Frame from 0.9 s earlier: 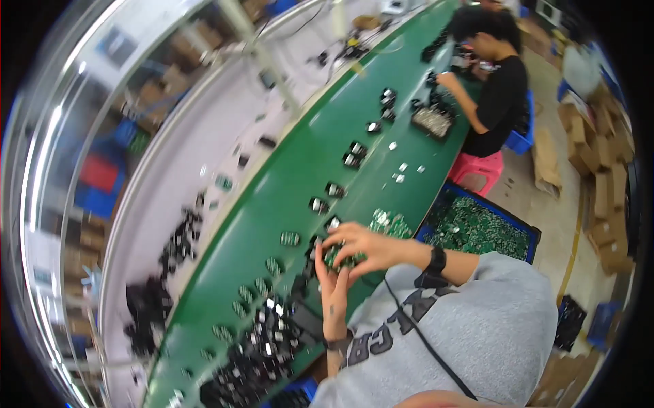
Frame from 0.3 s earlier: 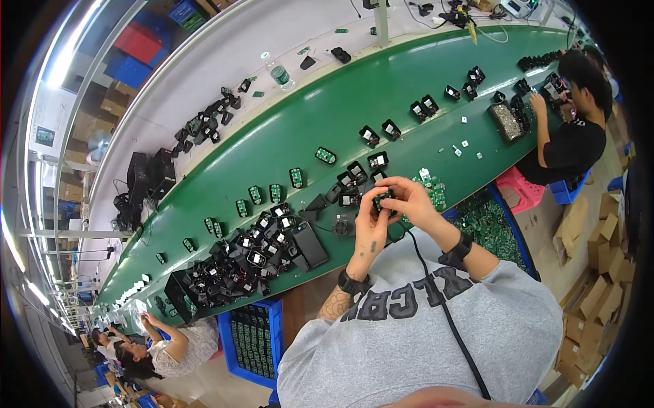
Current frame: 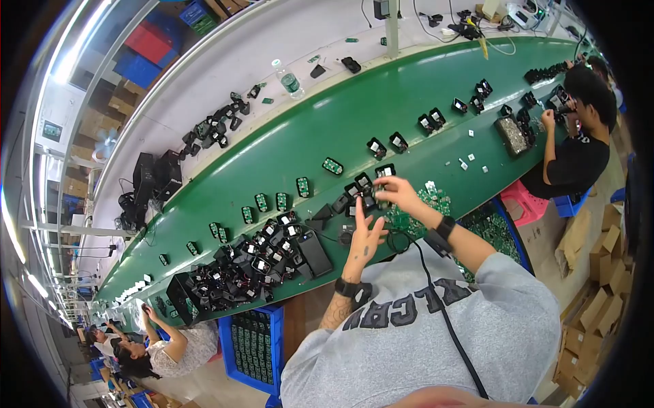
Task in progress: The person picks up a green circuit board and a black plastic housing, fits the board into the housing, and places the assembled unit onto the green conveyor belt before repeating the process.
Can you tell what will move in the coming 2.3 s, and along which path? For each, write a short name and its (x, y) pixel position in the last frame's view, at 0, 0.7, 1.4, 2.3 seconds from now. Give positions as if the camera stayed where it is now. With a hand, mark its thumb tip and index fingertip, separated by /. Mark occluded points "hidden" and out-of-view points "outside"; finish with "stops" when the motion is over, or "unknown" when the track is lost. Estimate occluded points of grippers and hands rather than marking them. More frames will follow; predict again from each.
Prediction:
black housing with green circuit board: (383, 194) (358, 154) stops
black plastic housing: (376, 148) (375, 177) (373, 212) (398, 219)
left hand: (379, 220)/(358, 201) (325, 248)/(324, 240) (377, 220)/(372, 208) (394, 223)/(396, 204)
right hand: (380, 193)/(376, 181) (375, 154)/(375, 139) (386, 230)/(384, 221) (444, 207)/(443, 194)

